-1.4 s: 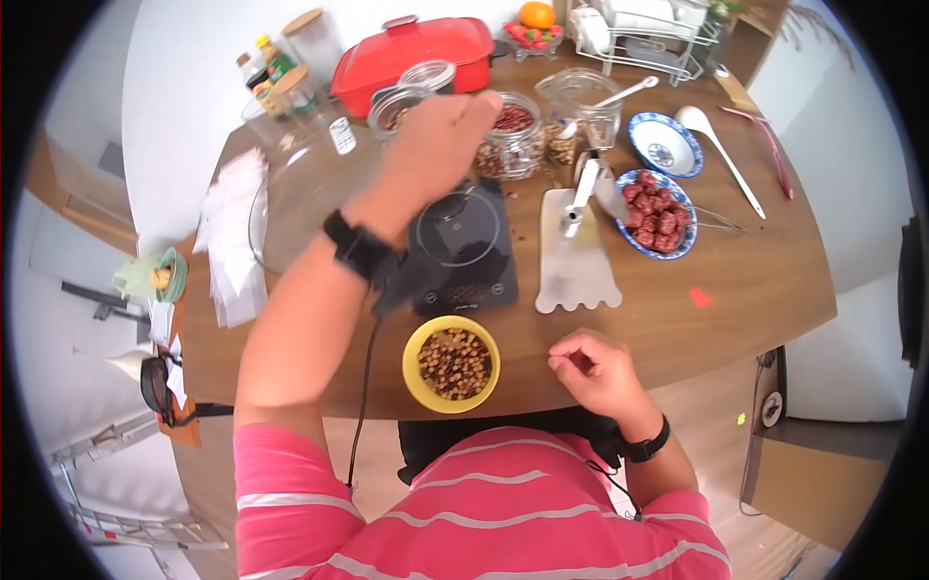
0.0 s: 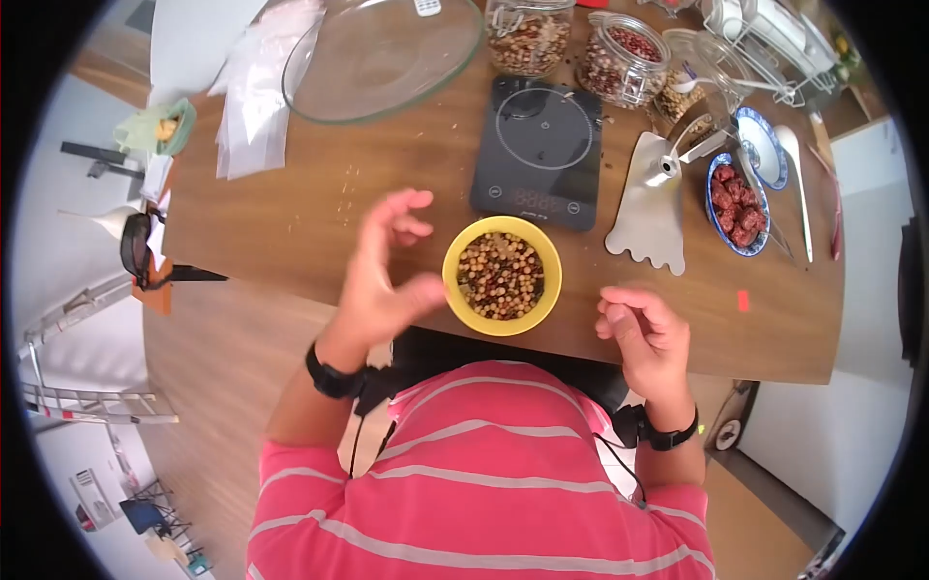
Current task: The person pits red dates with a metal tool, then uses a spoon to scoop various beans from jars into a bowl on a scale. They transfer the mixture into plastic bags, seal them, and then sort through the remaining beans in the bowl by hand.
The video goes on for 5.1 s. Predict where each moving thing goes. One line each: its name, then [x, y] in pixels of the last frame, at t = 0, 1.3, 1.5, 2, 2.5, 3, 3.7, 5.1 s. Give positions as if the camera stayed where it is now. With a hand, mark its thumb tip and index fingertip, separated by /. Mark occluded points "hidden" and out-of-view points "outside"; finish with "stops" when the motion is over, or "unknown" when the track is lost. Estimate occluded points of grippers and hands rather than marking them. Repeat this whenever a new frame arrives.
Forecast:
handful of mixed beans: hidden [491, 254] [501, 255] [510, 263] [494, 249] [468, 259] [472, 266] [465, 256]
left hand: [452, 284]/[414, 190] [484, 327]/[459, 208] [482, 313]/[456, 212] [467, 267]/[476, 252] [416, 218]/[484, 222] [421, 209]/[492, 218] [427, 215]/[496, 226] [425, 212]/[495, 214]
right hand: [609, 306]/[603, 294] [513, 217]/[489, 235] [538, 215]/[499, 235] [503, 275]/[495, 245] [499, 264]/[478, 239] [509, 262]/[470, 228] [517, 258]/[484, 235] [490, 287]/[492, 271]

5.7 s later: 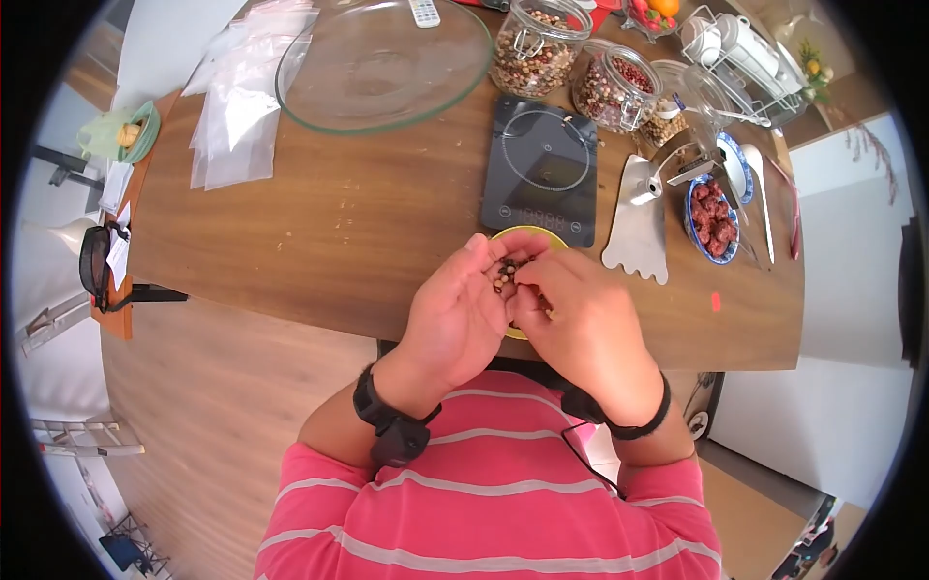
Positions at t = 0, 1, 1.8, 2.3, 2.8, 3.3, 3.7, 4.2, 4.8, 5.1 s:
handful of mixed beans: [505, 275] [508, 293] [489, 275] [477, 263] [652, 140] [729, 90] hidden hidden hidden hidden
left hand: [472, 232]/[534, 233] [479, 235]/[547, 250] [466, 233]/[537, 252] [449, 215]/[481, 243] [738, 57]/[708, 75] [758, 82]/[730, 96] [747, 75]/[722, 91] [718, 90]/[731, 98] [730, 76]/[731, 74] [430, 234]/[426, 222]
right hand: [534, 290]/[534, 280] [530, 299]/[516, 277] [513, 304]/[514, 292] [577, 287]/[576, 275] [632, 319]/[636, 314] [653, 332]/[654, 326] unknown

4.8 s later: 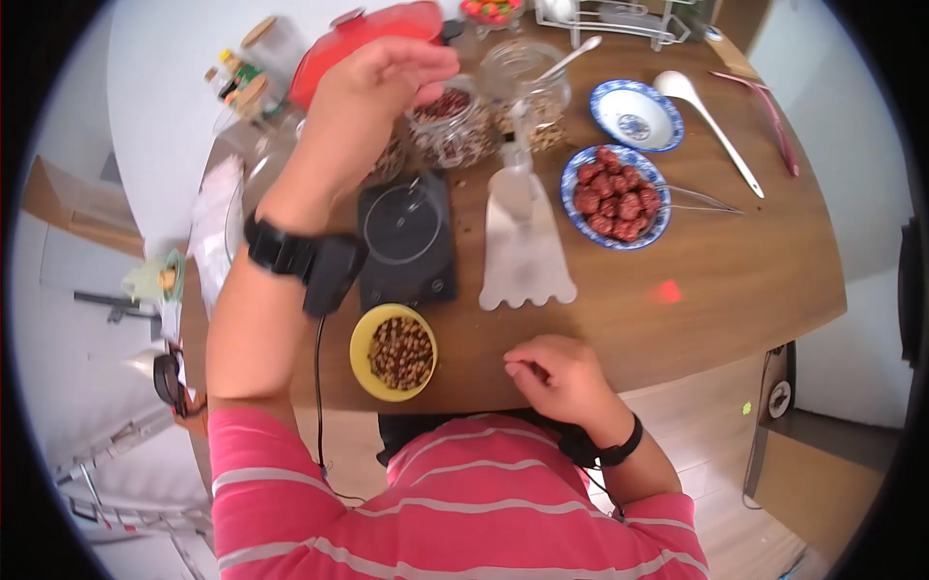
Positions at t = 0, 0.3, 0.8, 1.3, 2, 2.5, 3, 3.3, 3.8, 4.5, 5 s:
yellow bowl of mixed beans: [393, 352] [393, 352] [375, 357] [374, 359] [385, 356] stops
handful of mixed beans: hidden hidden hidden hidden [369, 347] [372, 345] [360, 348] [355, 348] [348, 367] [331, 360] [332, 360]
left hand: [419, 66]/[437, 54] [315, 335]/[320, 325] [346, 370]/[346, 332] [334, 354]/[344, 321] [348, 357]/[356, 334] [348, 357]/[354, 334] [328, 366]/[319, 339] [306, 343]/[346, 336] [320, 337]/[355, 329] [295, 334]/[336, 324] [303, 333]/[338, 328]
right hand: [516, 367]/[516, 359] [510, 352]/[505, 341] [388, 345]/[367, 327] [367, 362]/[354, 352] [368, 346]/[361, 340] [369, 358]/[362, 344] [360, 343]/[357, 339] [359, 347]/[343, 337] [353, 355]/[326, 353] [364, 355]/[340, 350] [350, 372]/[338, 365]

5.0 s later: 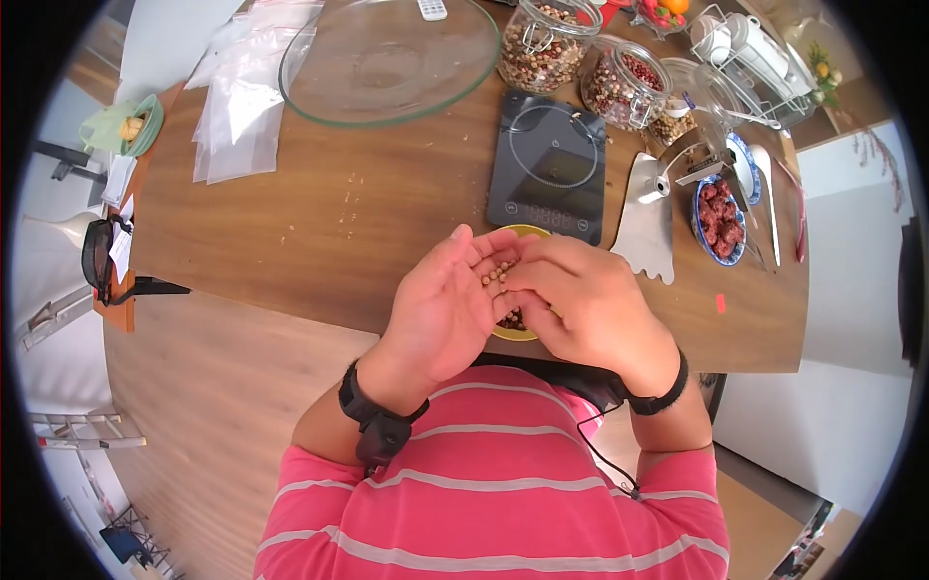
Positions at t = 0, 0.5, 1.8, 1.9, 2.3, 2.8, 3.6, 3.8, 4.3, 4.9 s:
yellow bowl of mixed beans: [521, 283] [521, 283] [521, 283] [521, 283] [521, 283] [505, 284] [501, 273] stops
handful of mixed beans: hidden hidden hidden hidden hidden hidden [509, 255] [520, 254] [497, 263] [475, 261]
left hand: [459, 223]/[516, 234] [554, 118]/[565, 166] [747, 78]/[753, 84] [712, 97]/[717, 96] [511, 355]/[485, 236] [503, 334]/[477, 228] [490, 328]/[472, 219] [464, 330]/[431, 215] [446, 224]/[501, 226] [417, 212]/[488, 210]
right hand: [529, 296]/[525, 285] [570, 300]/[574, 293] [622, 324]/[625, 317] [618, 320]/[620, 314] [578, 282]/[560, 264] [515, 300]/[481, 289] [533, 212]/[497, 240] [551, 208]/[505, 238] [547, 221]/[489, 225] [524, 262]/[517, 244]

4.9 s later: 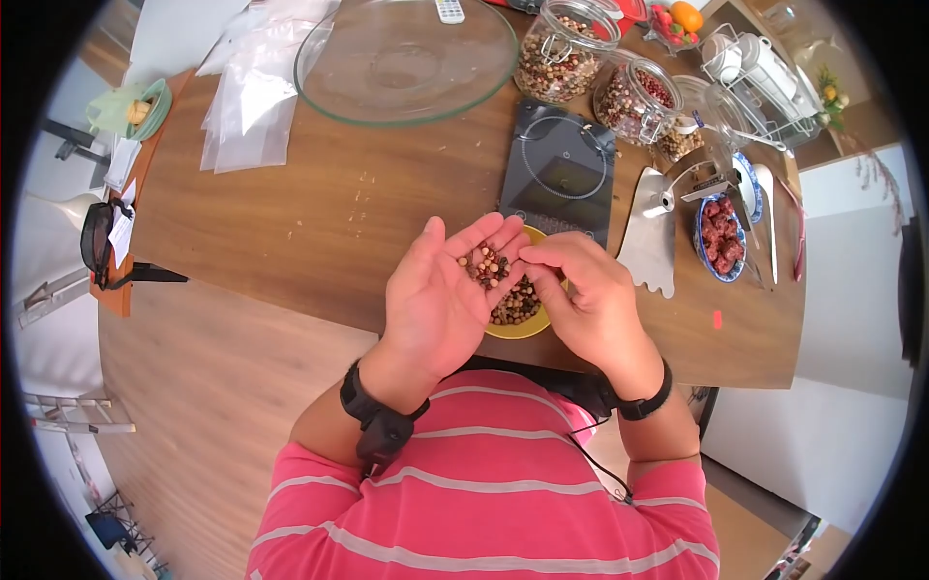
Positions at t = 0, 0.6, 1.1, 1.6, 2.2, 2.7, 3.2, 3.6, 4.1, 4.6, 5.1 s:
handful of mixed beans: [486, 267] [492, 279] [488, 271] [486, 266] [490, 277] [494, 269] [490, 286] [479, 272] [485, 276] [482, 279] [485, 290]
left hand: [432, 215]/[501, 217] [440, 216]/[514, 227] [433, 213]/[508, 223] [436, 212]/[517, 224] [449, 212]/[534, 234] [443, 214]/[528, 232] [452, 224]/[539, 245] [426, 217]/[511, 234] [424, 220]/[513, 236] [431, 222]/[515, 241] [449, 235]/[527, 252]
right hand: [534, 270]/[529, 252] [524, 292]/[510, 264] [535, 278]/[527, 264] [531, 278]/[525, 259] [523, 297]/[510, 274] [515, 299]/[506, 277] [511, 302]/[517, 286] [545, 295]/[548, 279] [521, 277]/[520, 261] [543, 272]/[544, 261] [505, 281]/[514, 271]

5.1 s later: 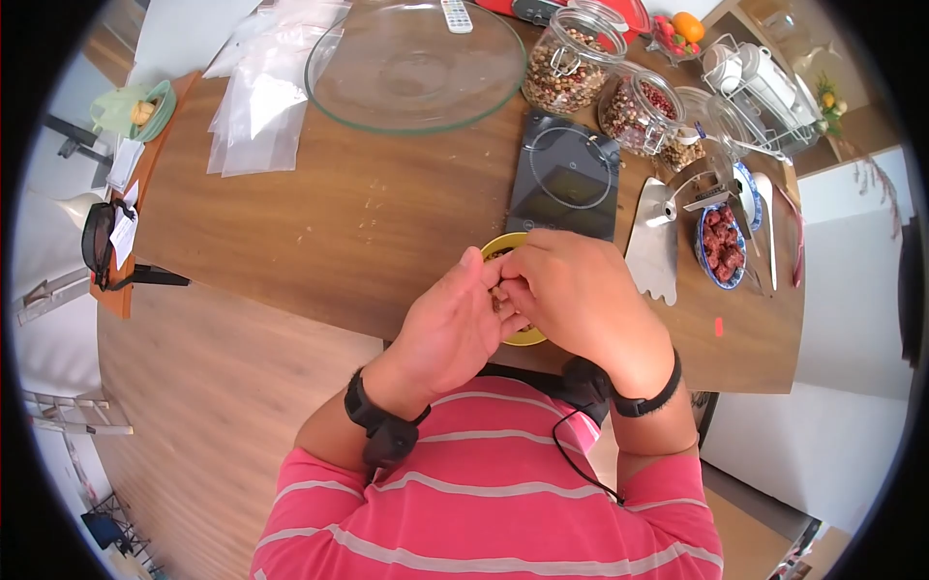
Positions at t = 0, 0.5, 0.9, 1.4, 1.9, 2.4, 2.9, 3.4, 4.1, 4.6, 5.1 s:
left hand: [464, 243]/[538, 260] [472, 230]/[512, 256] [706, 94]/[671, 130] [784, 129]/[753, 120] [766, 133]/[752, 131] [751, 118]/[748, 123] [742, 114]/[735, 116] [766, 131]/[755, 129] [612, 33]/[594, 24] [517, 293]/[504, 178] [511, 353]/[496, 231]
right hand: [517, 289]/[525, 279] [569, 284]/[573, 273] [622, 322]/[627, 316] [652, 348]/[657, 344] [655, 353]/[658, 349] [654, 353]/[657, 348] [641, 342]/[646, 340] [649, 347]/[656, 343] [628, 340]/[632, 338] [633, 319]/[630, 303] [526, 291]/[502, 259]

